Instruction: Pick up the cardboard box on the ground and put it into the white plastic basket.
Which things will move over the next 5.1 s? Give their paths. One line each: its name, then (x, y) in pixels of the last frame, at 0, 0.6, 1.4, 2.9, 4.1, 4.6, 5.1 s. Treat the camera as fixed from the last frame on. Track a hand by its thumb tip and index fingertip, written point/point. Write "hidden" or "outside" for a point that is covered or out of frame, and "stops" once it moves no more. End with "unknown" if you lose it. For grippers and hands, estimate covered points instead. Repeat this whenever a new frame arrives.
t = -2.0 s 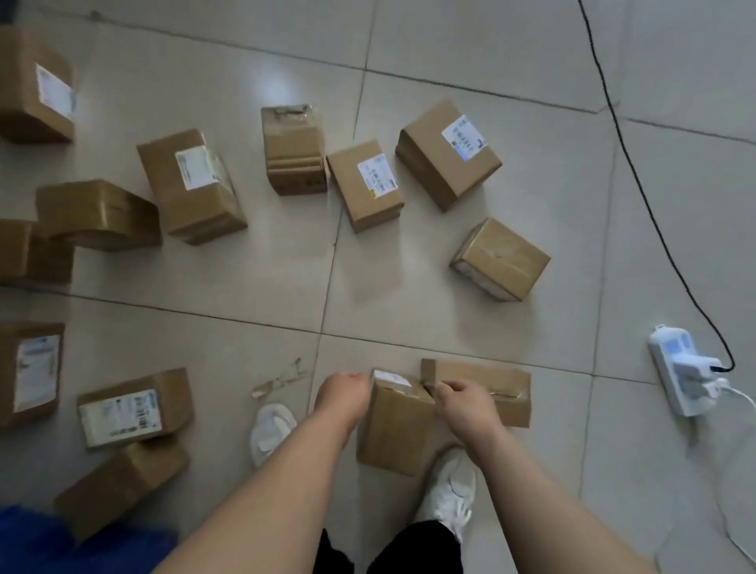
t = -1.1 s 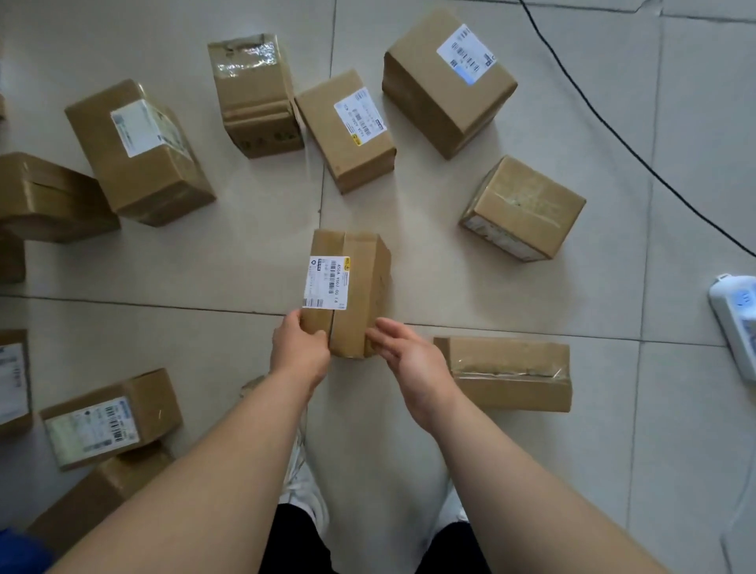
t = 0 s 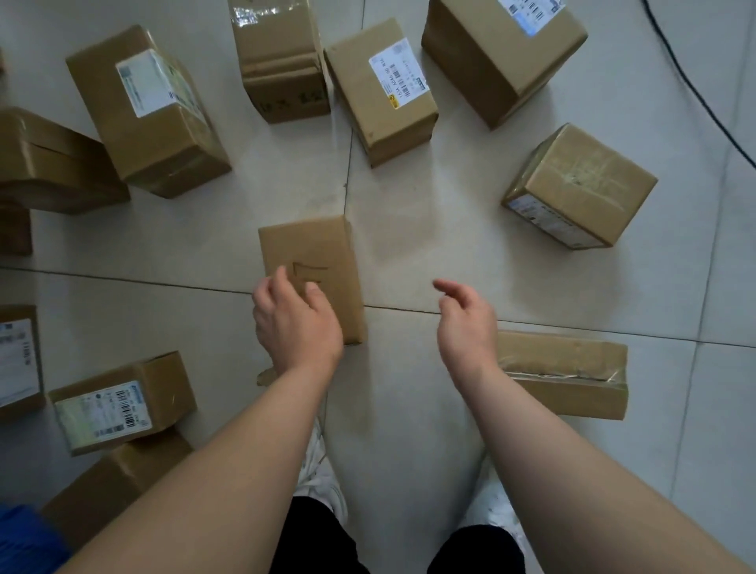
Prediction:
cardboard box marked 2617: (313, 278) (319, 287) (319, 287) (67, 322) hidden hidden hidden
flat cardboard box with long label: (560, 373) (565, 321) (505, 306) hidden hidden hidden hidden
left hand: (302, 283)/(277, 267) (481, 294)/(483, 294) (392, 265)/(416, 278) unknown
right hand: (447, 301)/(431, 281) (648, 340)/(625, 337) (610, 296)/(565, 297) unknown

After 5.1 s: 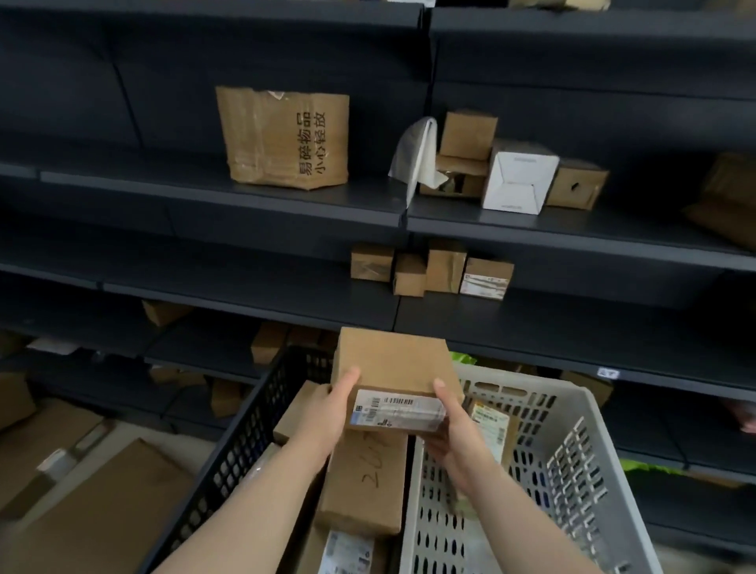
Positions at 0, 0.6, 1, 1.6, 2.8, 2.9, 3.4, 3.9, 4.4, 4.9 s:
flat cardboard box with long label: (396, 379) (527, 530) (504, 556) (483, 561) stops
left hand: (356, 365)/(348, 380) (501, 434)/(479, 463) (493, 516)/(488, 540) outside unknown
right hand: (426, 384)/(426, 404) (612, 509)/(617, 549) outside outside unknown

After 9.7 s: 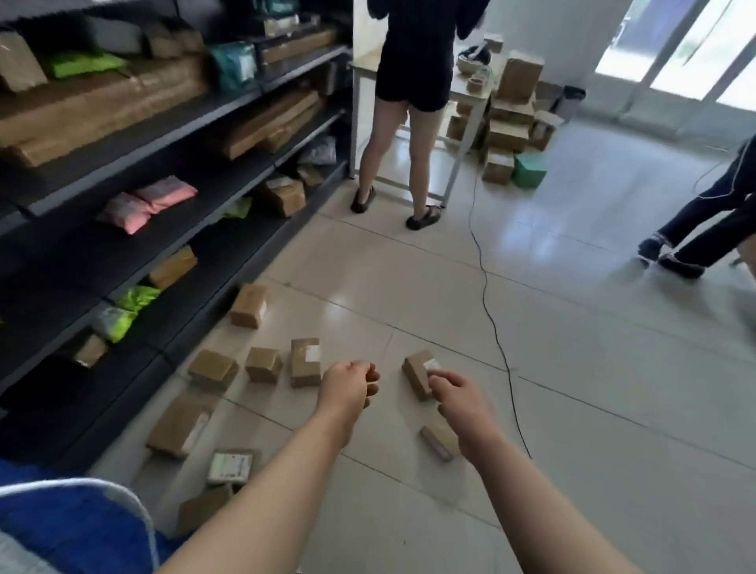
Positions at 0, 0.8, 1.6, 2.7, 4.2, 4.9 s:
small taped cardboard box with large label: (439, 439) (439, 439) (448, 445) (430, 376) (455, 237) (91, 347)
cardboard box with blue-striped label: (422, 373) (422, 373) (422, 373) (422, 373) (433, 299) (143, 442)
left hand: (363, 364)/(375, 370) (446, 351)/(450, 352) (440, 416)/(442, 418) (434, 349)/(432, 355) (442, 214)/(449, 234) outside
right hand: (431, 379)/(422, 372) (490, 384)/(486, 384) (469, 438)/(471, 439) (452, 364)/(444, 371) (485, 203)/(475, 230) (133, 256)/(133, 320)

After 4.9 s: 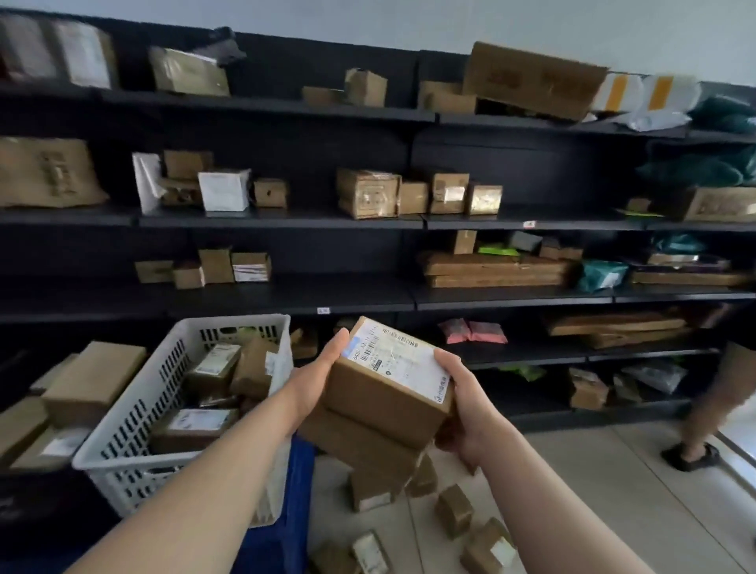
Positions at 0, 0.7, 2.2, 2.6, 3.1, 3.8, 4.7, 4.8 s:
small taped cardboard box with large label: (390, 379) (184, 362) (191, 459) stops
cardboard box with blue-striped label: (360, 447) (133, 429) (173, 338) (161, 348) (204, 382) (218, 417) (229, 408) (229, 408)
left hand: (347, 326)/(355, 359) (84, 355)/(82, 354) (105, 323)/(111, 316) (116, 310)/(134, 322) (162, 329)/(173, 336) (189, 371)/(192, 373) (299, 371)/(304, 377) (320, 376)/(325, 381)
right hand: (433, 354)/(410, 380) (198, 323)/(180, 348) (163, 303)/(169, 319) (145, 312)/(143, 313) (209, 338)/(200, 344) (227, 380)/(223, 385) (346, 413)/(342, 406) (370, 419)/(363, 412)

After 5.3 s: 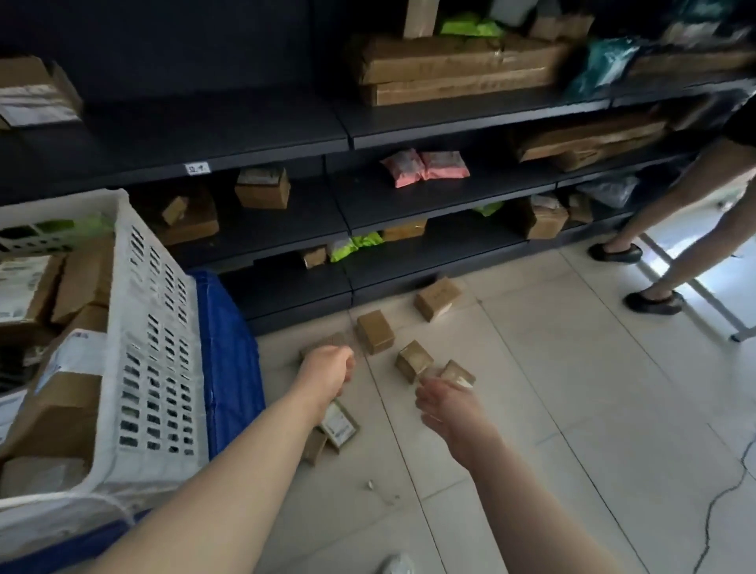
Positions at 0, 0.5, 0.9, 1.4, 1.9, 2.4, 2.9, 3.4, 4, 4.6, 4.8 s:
small cardboard box with QR label: (314, 446) (314, 446) (314, 446) (300, 444) (343, 418) (346, 419) (370, 353) (319, 254) outside outside outside
small cardboard box with pale green label: (338, 425) (338, 425) (338, 425) (338, 425) (338, 425) (346, 449) (375, 386) (334, 326) outside outside outside
left hand: (348, 353)/(356, 359) (312, 395)/(317, 403) (293, 419)/(285, 423) (284, 412)/(278, 422) (326, 405)/(318, 408) (334, 410)/(339, 417) (351, 352)/(358, 357) (280, 270)/(302, 281) outside outside outside
right hand: (423, 387)/(417, 381) (365, 415)/(360, 415) (338, 443)/(333, 439) (323, 441)/(319, 437) (357, 428)/(359, 431) (357, 420)/(353, 422) (387, 355)/(383, 353) (359, 248)/(349, 256) outside outside outside

